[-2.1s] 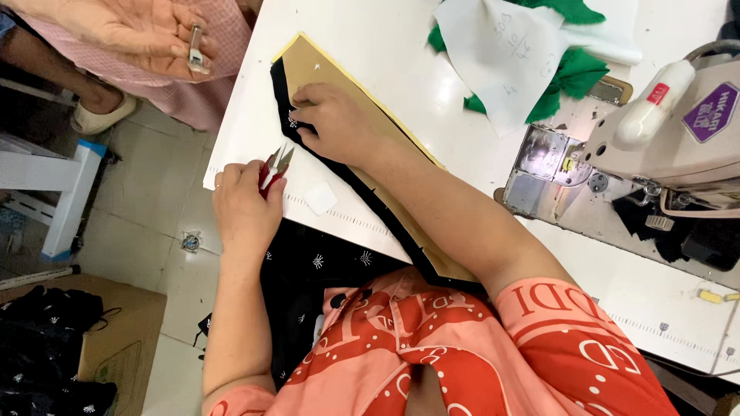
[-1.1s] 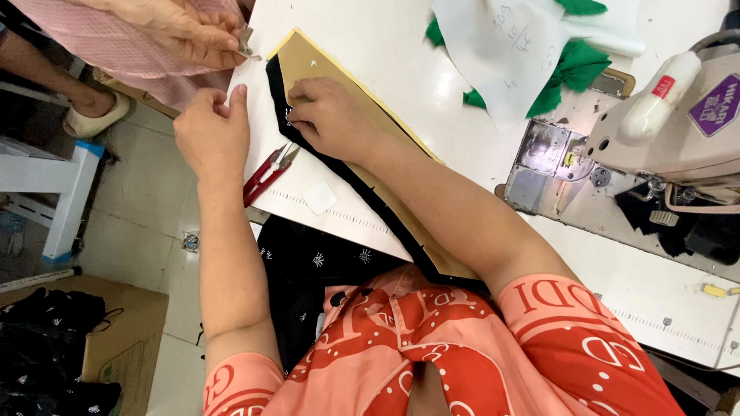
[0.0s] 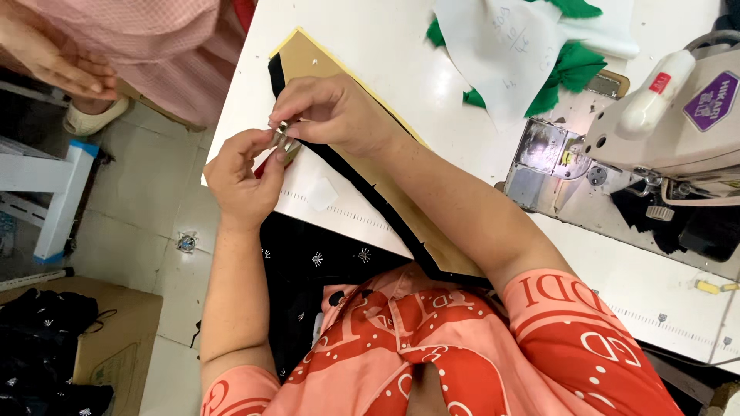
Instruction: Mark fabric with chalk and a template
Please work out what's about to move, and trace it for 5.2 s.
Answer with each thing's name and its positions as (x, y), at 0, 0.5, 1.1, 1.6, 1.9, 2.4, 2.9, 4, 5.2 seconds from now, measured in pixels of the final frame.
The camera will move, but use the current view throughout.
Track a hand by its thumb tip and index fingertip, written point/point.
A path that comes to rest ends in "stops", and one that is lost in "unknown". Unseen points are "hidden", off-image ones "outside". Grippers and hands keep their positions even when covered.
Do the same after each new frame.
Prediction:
red-handled thread snips: (265, 166) (265, 166) (264, 155) (268, 129) (268, 129) (273, 136) (273, 136) (275, 136) (285, 142)
small metal presser foot: (281, 136) (164, 147) hidden hidden hidden hidden hidden hidden hidden
left hand: (278, 148)/(266, 136) (171, 155)/(164, 147) (272, 164)/(259, 150) (267, 140)/(262, 123) (268, 140)/(262, 128) (276, 145)/(266, 133) (277, 147)/(266, 132) (275, 148)/(267, 133) (290, 153)/(276, 142)
right hand: (287, 133)/(276, 122) (294, 107)/(289, 109) (312, 107)/(290, 101) (307, 120)/(290, 115) (306, 118)/(290, 116) (306, 118)/(291, 118) (306, 120)/(292, 116) (306, 125)/(291, 114) (302, 133)/(290, 111)

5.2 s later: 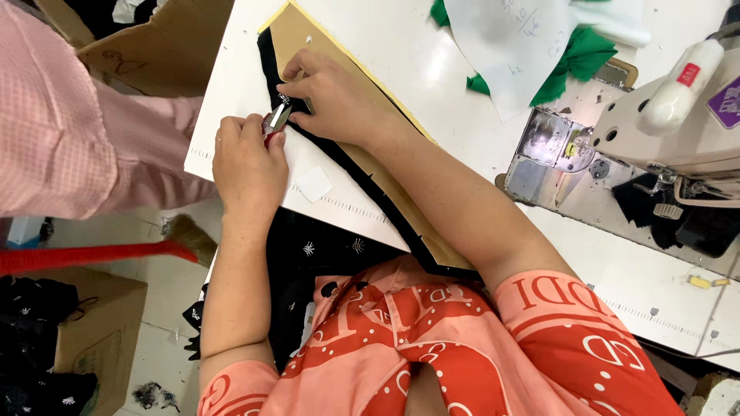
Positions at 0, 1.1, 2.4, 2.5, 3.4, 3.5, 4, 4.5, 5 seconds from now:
red-handled thread snips: (273, 125) (274, 124) (264, 121) (265, 120) (261, 120) (265, 122) (265, 122) (255, 107) (258, 103)
left hand: (278, 137)/(263, 125) (276, 136)/(265, 125) (266, 132)/(255, 119) (268, 132)/(256, 120) (265, 127)/(254, 119) (269, 135)/(256, 120) (269, 133)/(259, 124) (252, 115)/(248, 103) (251, 111)/(249, 98)

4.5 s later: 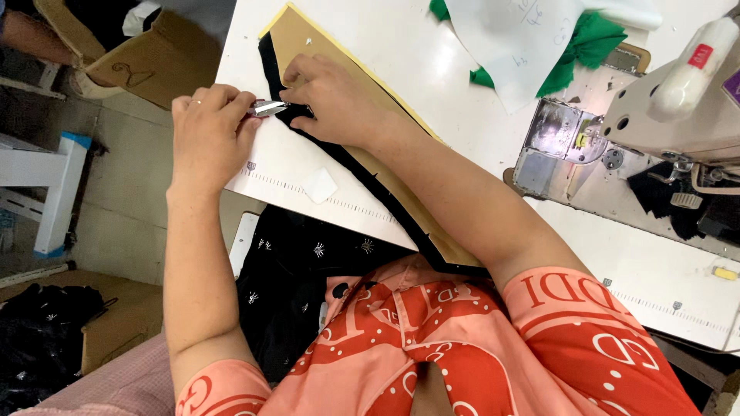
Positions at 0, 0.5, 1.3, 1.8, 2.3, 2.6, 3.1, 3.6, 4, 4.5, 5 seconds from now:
red-handled thread snips: (259, 110) (261, 106) (262, 107) (270, 119) (278, 120) (278, 120) (276, 124) (278, 122) (275, 123) (271, 118) (268, 119)
left hand: (256, 118)/(252, 106) (255, 114)/(253, 102) (254, 112)/(256, 101) (273, 134)/(259, 121) (281, 131)/(270, 127) (283, 133)/(265, 121) (282, 137)/(262, 124) (283, 134)/(267, 123) (280, 136)/(263, 122) (272, 128)/(262, 122) (273, 132)/(255, 113)

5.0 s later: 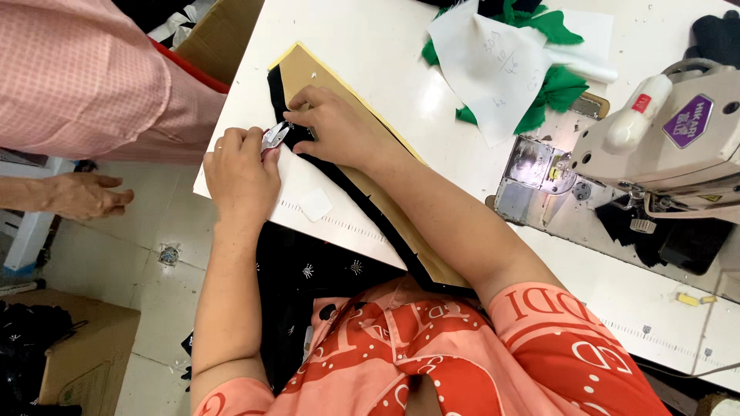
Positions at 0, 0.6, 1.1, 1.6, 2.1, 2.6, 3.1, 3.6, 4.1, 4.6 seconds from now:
red-handled thread snips: (271, 140) (264, 135) (263, 135) (265, 131) (261, 124) (263, 126) (262, 123) (262, 128) (264, 128) (270, 131)
left hand: (273, 152)/(259, 134) (263, 145)/(256, 129) (264, 144)/(255, 129) (265, 142)/(260, 122) (255, 131)/(258, 115) (256, 134)/(261, 117) (254, 132)/(261, 114) (256, 134)/(259, 118) (260, 135)/(264, 121) (268, 141)/(265, 124)

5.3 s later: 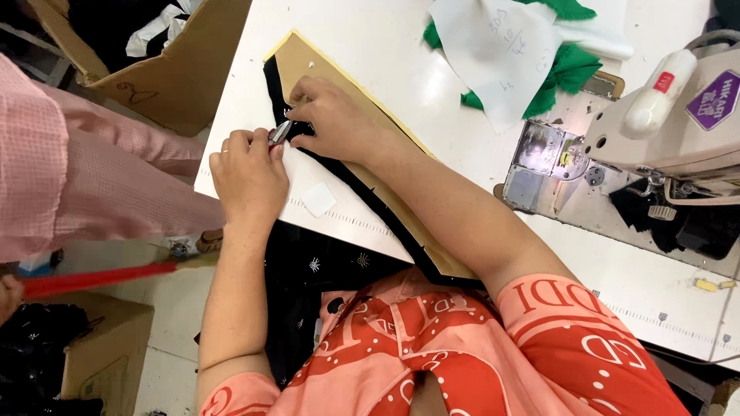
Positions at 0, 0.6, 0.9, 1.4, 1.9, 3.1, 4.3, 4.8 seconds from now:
red-handled thread snips: (275, 138) (266, 137) (247, 130) (250, 154) (262, 153) (280, 141) (260, 130) (271, 130)
left hand: (276, 148)/(264, 137) (269, 149)/(253, 135) (254, 146)/(233, 129) (258, 165)/(235, 148) (277, 170)/(255, 155) (285, 156)/(268, 150) (262, 138)/(256, 123) (275, 143)/(260, 128)
right hand: (291, 144)/(290, 120) (295, 142)/(287, 115) (302, 120)/(285, 113) (299, 128)/(305, 127) (302, 121)/(304, 121) (308, 128)/(296, 126) stops

